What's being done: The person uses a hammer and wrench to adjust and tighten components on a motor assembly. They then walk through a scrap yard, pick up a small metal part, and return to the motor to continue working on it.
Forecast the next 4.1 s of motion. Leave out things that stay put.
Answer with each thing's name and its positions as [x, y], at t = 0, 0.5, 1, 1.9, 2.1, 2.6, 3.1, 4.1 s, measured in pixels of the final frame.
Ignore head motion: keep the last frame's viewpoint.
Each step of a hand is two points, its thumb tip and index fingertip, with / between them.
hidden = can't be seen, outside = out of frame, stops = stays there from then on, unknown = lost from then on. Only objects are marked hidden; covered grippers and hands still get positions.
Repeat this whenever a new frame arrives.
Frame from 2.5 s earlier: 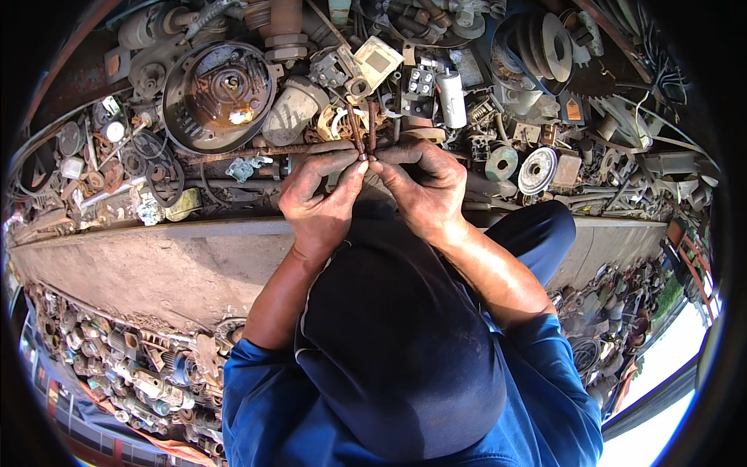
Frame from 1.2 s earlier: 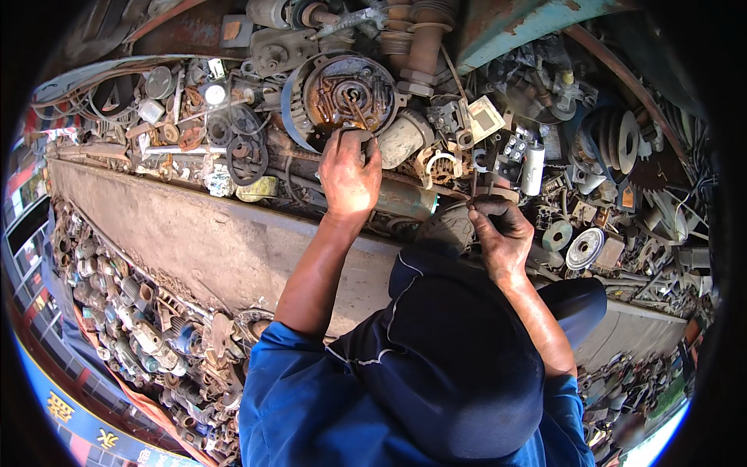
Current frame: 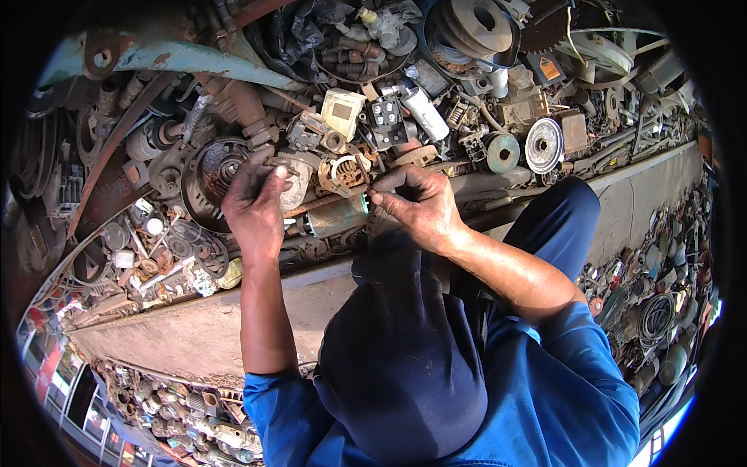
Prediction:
dark steel bolt: [363, 172] [358, 176] [360, 190] [402, 200] [444, 196] hidden hidden hidden
rusty bolt: hidden hidden hidden [364, 175] [424, 172] hidden hidden hidden
left hand: [274, 170]/[268, 154] [327, 175]/[332, 164] [235, 186]/[222, 179] [365, 185]/[368, 171] [422, 198]/[422, 177] unknown
right hand: [376, 199]/[379, 195] [374, 207]/[378, 202] [373, 206]/[377, 201] [431, 211]/[408, 192] [485, 205]/[449, 199] unknown

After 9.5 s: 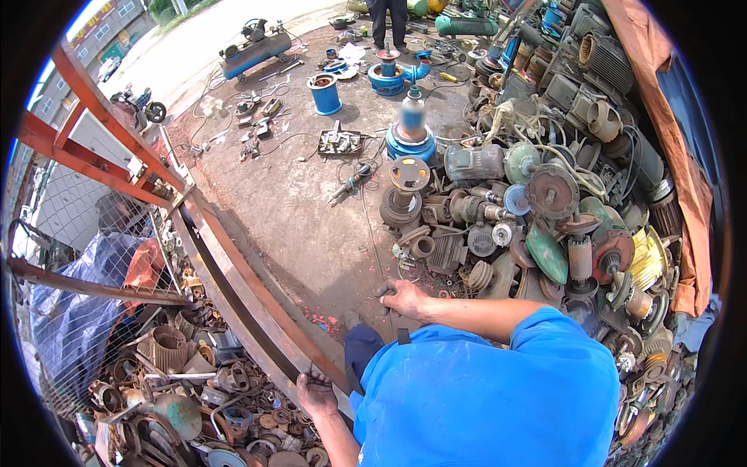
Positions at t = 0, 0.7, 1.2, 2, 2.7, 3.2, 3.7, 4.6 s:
dark steel bolt: [384, 292] [264, 156] [235, 116] [227, 101] [223, 92] hidden hidden hidden
left hand: [302, 376]/[307, 371] [209, 204]/[210, 200] [202, 136]/[203, 142] [219, 86]/[222, 89] [222, 93]/[222, 97] [211, 123]/[209, 125] [213, 120]/[211, 121] [213, 115]/[211, 116]
right hand: [384, 302]/[380, 297] [262, 159]/[262, 161] [232, 116]/[237, 118] [220, 80]/[220, 84] [241, 85]/[243, 87] [253, 132]/[256, 134] [240, 127]/[243, 132] [242, 119]/[249, 118]

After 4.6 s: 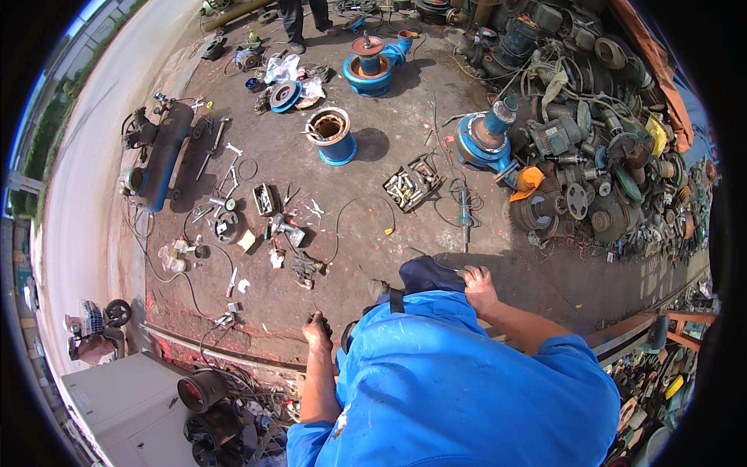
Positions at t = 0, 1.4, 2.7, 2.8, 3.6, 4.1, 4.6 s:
black smartphone: hidden [330, 283] [364, 279] [362, 280] [422, 249] [486, 295] [480, 277]
left hand: [319, 312]/[319, 317] [279, 307]/[296, 305] [297, 298]/[311, 297] [296, 302]/[311, 301] [297, 301]/[310, 299] [307, 285]/[319, 288] [311, 284]/[323, 288]
right hand: [465, 294]/[464, 282] [379, 300]/[366, 281] [391, 255]/[344, 279] [388, 256]/[342, 280] [434, 263]/[427, 250] [500, 309]/[504, 292] [487, 295]/[493, 281]

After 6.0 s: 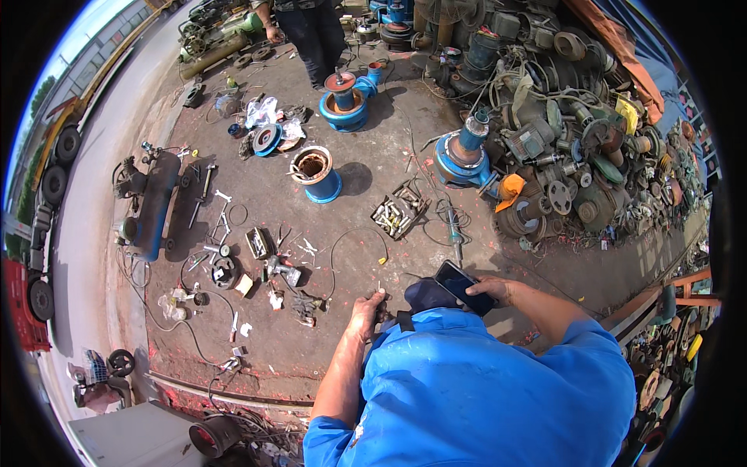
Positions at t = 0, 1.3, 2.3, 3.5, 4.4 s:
black smartphone: [463, 287] [465, 293] [431, 285] [439, 203] [377, 297]
left hand: [383, 290]/[389, 299] [288, 232]/[299, 236] [215, 232]/[225, 233] [363, 231]/[360, 238] [321, 272]/[321, 275]
right hand: [469, 293]/[459, 288] [464, 311]/[469, 288] [438, 301]/[451, 276] [438, 217]/[455, 208] [377, 313]/[389, 302]

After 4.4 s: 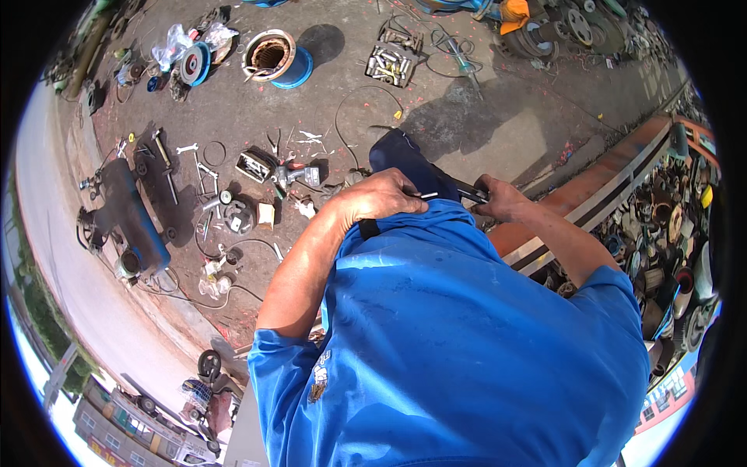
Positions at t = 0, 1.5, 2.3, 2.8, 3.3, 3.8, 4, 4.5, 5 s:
dark steel bolt: [426, 195] hidden [252, 371] [238, 393] [210, 393] [189, 383] [179, 377] [159, 380] [122, 349]
rusty bolt: hidden hidden [258, 367] [242, 391] [208, 389] [186, 382] [177, 376] [157, 378] [121, 346]
left hand: [428, 208]/[419, 207] [289, 298]/[294, 290] [255, 373]/[243, 367] [238, 393]/[232, 389] [207, 391]/[211, 387] [186, 382]/[191, 379] [178, 377]/[183, 376] [158, 378]/[161, 378] [122, 348]/[124, 347]
right hand: [480, 213]/[482, 192] [390, 151]/[388, 137] [261, 368]/[254, 370] [243, 390]/[241, 386] [208, 388]/[203, 388] [184, 384]/[181, 381] [176, 379]/[175, 375] [156, 378]/[152, 376] [119, 347]/[120, 345]

